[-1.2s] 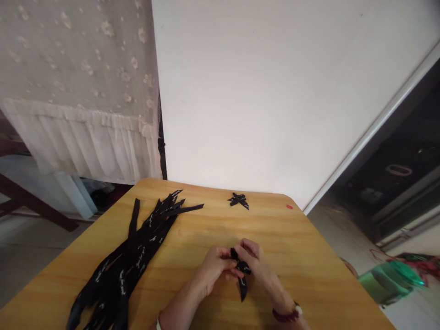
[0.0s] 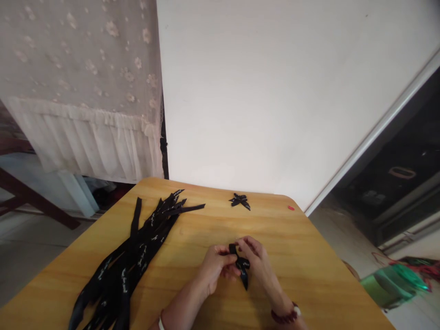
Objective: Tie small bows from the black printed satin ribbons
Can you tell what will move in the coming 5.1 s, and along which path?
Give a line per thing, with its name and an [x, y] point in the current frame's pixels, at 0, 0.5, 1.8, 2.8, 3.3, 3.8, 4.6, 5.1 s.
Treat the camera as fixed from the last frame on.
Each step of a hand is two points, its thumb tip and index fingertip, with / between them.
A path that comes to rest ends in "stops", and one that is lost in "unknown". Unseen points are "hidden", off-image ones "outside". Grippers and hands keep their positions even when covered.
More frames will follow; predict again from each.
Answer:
black printed ribbon bow: [239, 260] [230, 246] [229, 247] [229, 248] [228, 247] [227, 246] [234, 249] [240, 244]
left hand: [239, 255]/[239, 256] [230, 244]/[226, 244] [232, 247]/[231, 247] [228, 239]/[227, 245] [230, 244]/[225, 246] [229, 243]/[223, 245] [235, 248]/[232, 250] [228, 243]/[225, 250]
right hand: [239, 241]/[239, 249] [240, 239]/[237, 246] [234, 246]/[237, 255] [234, 245]/[238, 256] [233, 245]/[234, 252] [229, 253]/[229, 250] [235, 247]/[236, 252] [241, 243]/[243, 246]

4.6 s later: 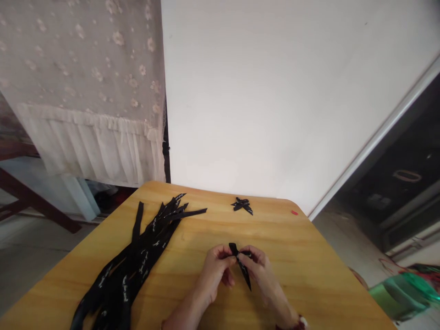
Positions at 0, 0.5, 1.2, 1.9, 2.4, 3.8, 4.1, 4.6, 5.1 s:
black printed ribbon bow: [238, 256] [243, 251] [236, 255] [230, 249] [230, 250] [229, 254] [231, 251] [239, 266] [242, 277]
left hand: [239, 255]/[235, 257] [232, 249]/[228, 257] [238, 259]/[234, 255] [232, 252]/[228, 248] [233, 252]/[227, 250] [228, 244]/[229, 252] [234, 252]/[231, 252] [239, 263]/[238, 262] [243, 270]/[246, 271]
right hand: [238, 254]/[240, 259] [245, 250]/[246, 253] [236, 255]/[236, 259] [237, 255]/[237, 253] [233, 256]/[234, 255] [235, 251]/[238, 262] [237, 249]/[239, 260] [244, 245]/[240, 255] [235, 255]/[237, 265]

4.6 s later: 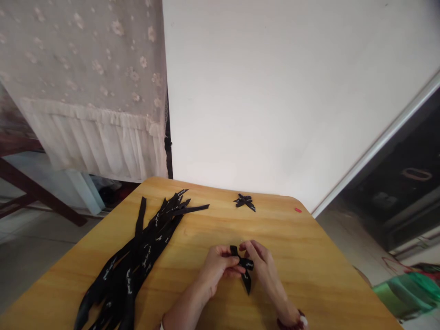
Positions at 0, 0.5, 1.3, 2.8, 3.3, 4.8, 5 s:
black printed ribbon bow: [241, 262] [244, 273] [244, 274] [232, 246] [232, 246] [234, 247] [242, 259]
left hand: [241, 259]/[241, 258] [245, 266]/[248, 267] [245, 268]/[249, 268] [231, 242]/[226, 244] [232, 242]/[227, 243] [237, 250]/[234, 248] [240, 255]/[241, 255]
right hand: [246, 241]/[242, 251] [237, 251]/[240, 261] [236, 256]/[237, 262] [245, 242]/[241, 247] [245, 243]/[242, 251] [241, 246]/[244, 258] [247, 241]/[245, 253]

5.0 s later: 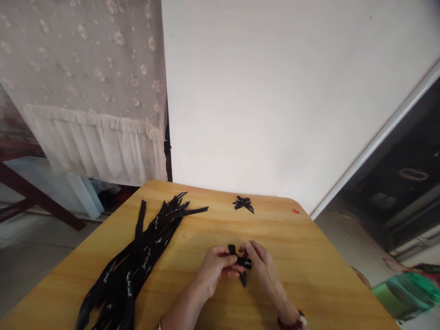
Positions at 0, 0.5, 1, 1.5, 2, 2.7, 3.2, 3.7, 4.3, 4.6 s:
black printed ribbon bow: [240, 260] [242, 271] [239, 258] [231, 250] [230, 246] [230, 250] [230, 249] [234, 262] [239, 254] [238, 249]
left hand: [239, 256]/[239, 257] [242, 265]/[246, 265] [239, 253]/[239, 254] [231, 244]/[227, 246] [231, 245]/[225, 246] [231, 242]/[231, 248] [229, 240]/[229, 248] [232, 252]/[234, 242] [230, 245]/[231, 241] [237, 253]/[235, 246]
right hand: [245, 242]/[243, 255] [237, 254]/[239, 261] [243, 243]/[242, 252] [243, 242]/[237, 246] [243, 243]/[238, 252] [236, 248]/[239, 261] [237, 249]/[242, 262] [241, 249]/[238, 249] [243, 250]/[242, 248] [242, 247]/[244, 250]

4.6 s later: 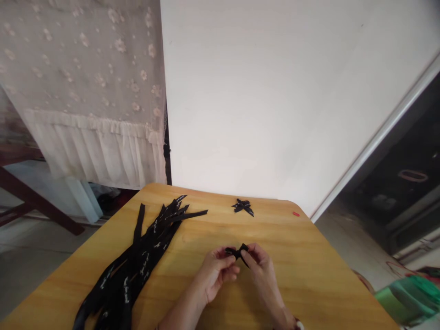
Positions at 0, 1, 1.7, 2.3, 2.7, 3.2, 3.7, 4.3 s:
right hand: [242, 251]/[244, 254] [237, 260]/[235, 262] [237, 253]/[241, 263] [244, 250]/[244, 256] [239, 252]/[239, 260] [241, 249]/[243, 262] [239, 251]/[243, 264] [237, 253]/[237, 258]

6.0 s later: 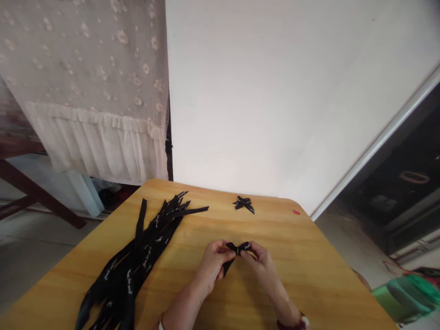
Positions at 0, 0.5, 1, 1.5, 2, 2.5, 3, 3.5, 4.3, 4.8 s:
left hand: [236, 252]/[236, 249] [238, 252]/[234, 248] [233, 249]/[229, 248] [237, 254]/[234, 252] [232, 241]/[233, 252] [230, 239]/[231, 250] [236, 249]/[231, 250] [235, 249]/[229, 251] [234, 243]/[231, 252] [235, 245]/[231, 251]

